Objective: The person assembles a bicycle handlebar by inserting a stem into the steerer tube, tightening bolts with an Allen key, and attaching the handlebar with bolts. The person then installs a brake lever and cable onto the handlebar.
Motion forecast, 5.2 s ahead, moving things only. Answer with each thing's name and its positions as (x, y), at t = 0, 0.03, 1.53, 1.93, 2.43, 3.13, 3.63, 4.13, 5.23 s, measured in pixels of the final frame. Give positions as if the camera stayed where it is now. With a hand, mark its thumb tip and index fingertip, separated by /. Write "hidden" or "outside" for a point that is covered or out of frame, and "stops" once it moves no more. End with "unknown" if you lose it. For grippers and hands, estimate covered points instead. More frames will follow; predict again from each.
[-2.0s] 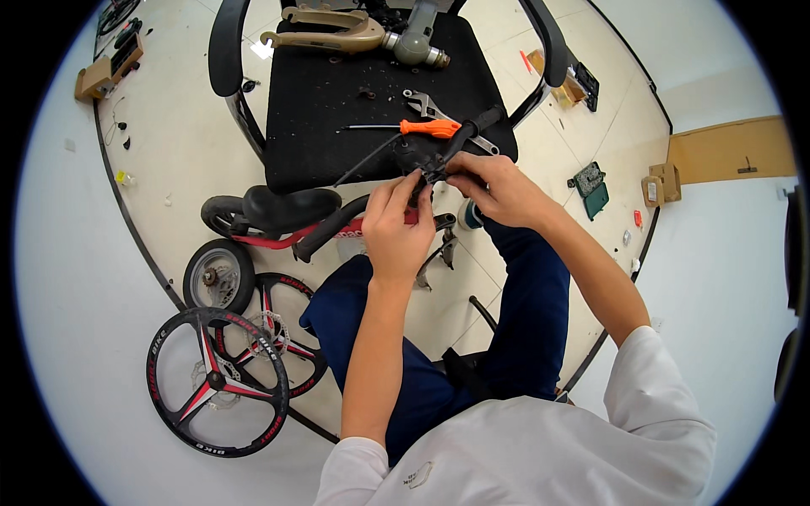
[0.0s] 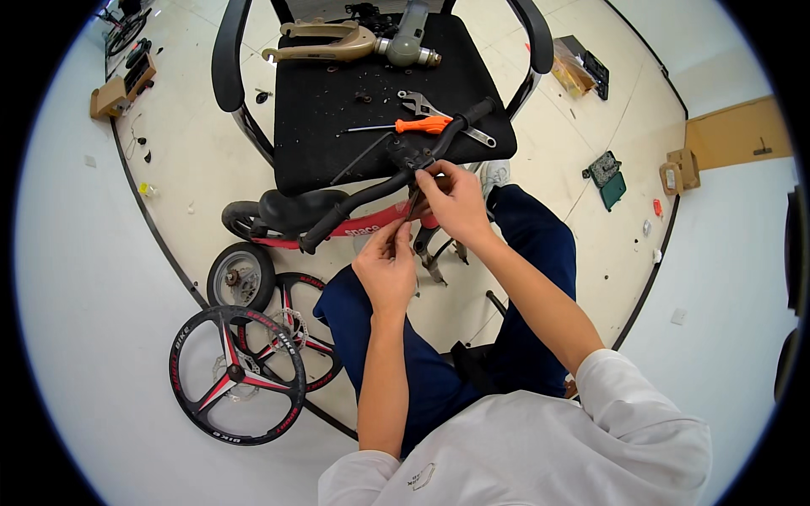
black Allen key: (414, 205) (414, 205) hidden (405, 194) (382, 141) (406, 197) hidden hidden (385, 205)
small red bike frame with black handlebar: (373, 223) (373, 223) (373, 223) (373, 223) (390, 225) (398, 223) stops
left hand: (405, 226)/(401, 221) (406, 225)/(402, 221) (460, 175)/(460, 166) (405, 244)/(412, 224) (363, 161)/(366, 139) (420, 251)/(421, 244) (452, 149)/(440, 149) (383, 162)/(365, 155) (420, 234)/(403, 227)
right hand: (420, 174)/(422, 184) (419, 174)/(422, 183) (461, 199)/(455, 201) (453, 195)/(448, 187) (402, 176)/(404, 160) (499, 164)/(495, 165) (483, 162)/(479, 157) (497, 175)/(492, 171) (529, 179)/(520, 179)

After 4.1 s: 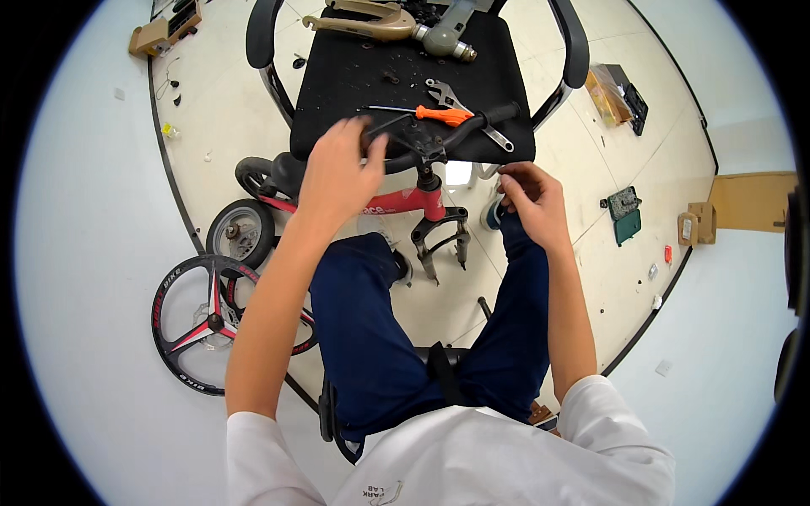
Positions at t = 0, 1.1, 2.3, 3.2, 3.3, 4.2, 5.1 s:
black Allen key: hidden (387, 187) hidden hidden hidden (439, 182) hidden
small red bike frame with black handlebar: (386, 202) (386, 202) (386, 202) (386, 202) (386, 202) (378, 202) (335, 208)
left hand: (391, 143)/(376, 134) (415, 222)/(401, 213) (478, 189)/(465, 174) (416, 105)/(410, 94) (436, 116)/(436, 95) (395, 173)/(368, 166) (341, 154)/(331, 181)
right hand: (505, 179)/(500, 174) (537, 190)/(529, 188) (501, 203)/(495, 201) (492, 196)/(486, 190) (504, 179)/(497, 171) (444, 192)/(445, 190) (388, 203)/(386, 197)

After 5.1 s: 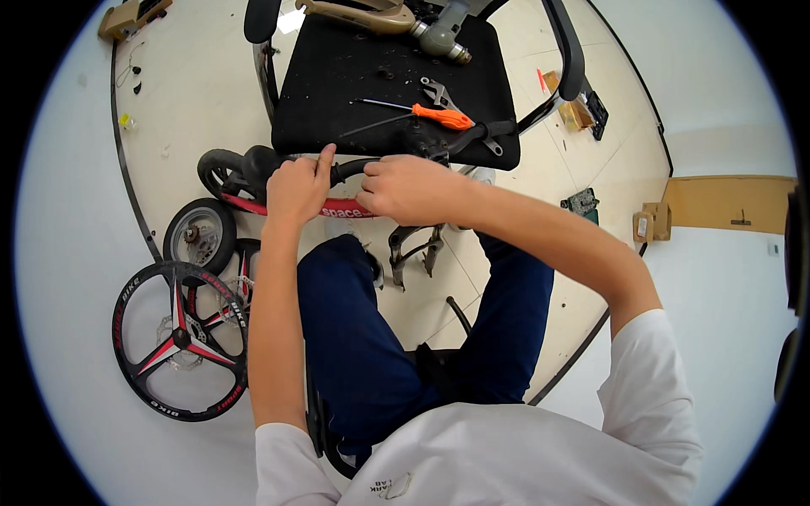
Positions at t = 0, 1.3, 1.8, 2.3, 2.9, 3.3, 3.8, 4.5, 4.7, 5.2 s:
small red bike frame with black handlebar: (348, 207) (381, 213) (389, 226) (385, 205) (391, 209) (396, 214) (411, 217) (356, 211) (357, 209) (362, 215)
left hand: (332, 148)/(315, 178) (381, 178)/(329, 189) (369, 174)/(333, 185) (271, 182)/(290, 200) (277, 184)/(286, 204) (330, 161)/(324, 171) (412, 171)/(394, 166) (419, 190)/(412, 190) (418, 191)/(414, 188) (420, 187)/(427, 194)
right hand: (385, 204)/(383, 196) (422, 190)/(412, 209) (415, 155)/(406, 158) (342, 152)/(364, 159) (492, 94)/(499, 123) (456, 108)/(459, 132) (484, 112)/(483, 147) (485, 161)/(477, 179) (483, 161)/(474, 178) (484, 157)/(468, 177)

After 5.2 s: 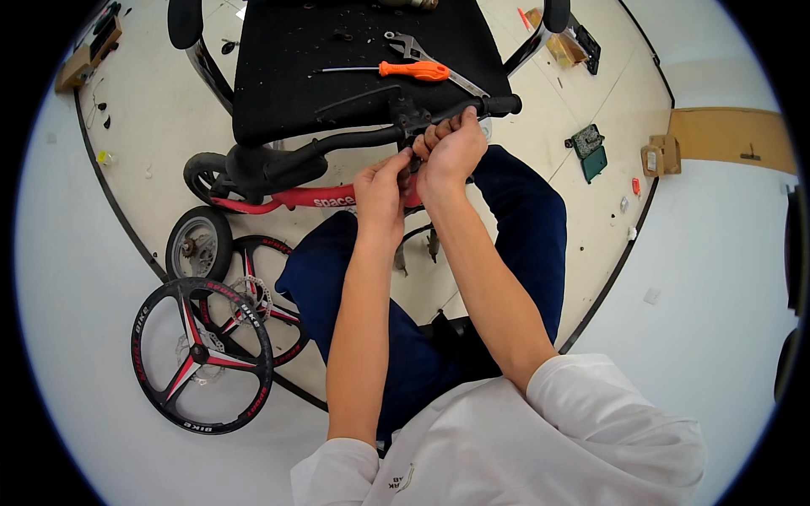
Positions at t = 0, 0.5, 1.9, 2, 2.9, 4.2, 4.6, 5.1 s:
black Allen key: hidden (434, 144) (369, 128) hidden hidden (379, 152) (377, 161) (376, 171)
left hand: (405, 151)/(414, 157) (407, 147)/(414, 153) (360, 106)/(347, 103) (408, 99)/(396, 88) (421, 112)/(400, 87) (347, 129)/(341, 157) (358, 132)/(330, 123) (341, 154)/(306, 156)
right hand: (471, 106)/(456, 131) (451, 139)/(459, 122) (396, 130)/(357, 138) (413, 137)/(378, 143) (485, 193)/(473, 201) (383, 154)/(380, 134) (441, 98)/(439, 98) (354, 214)/(346, 192)

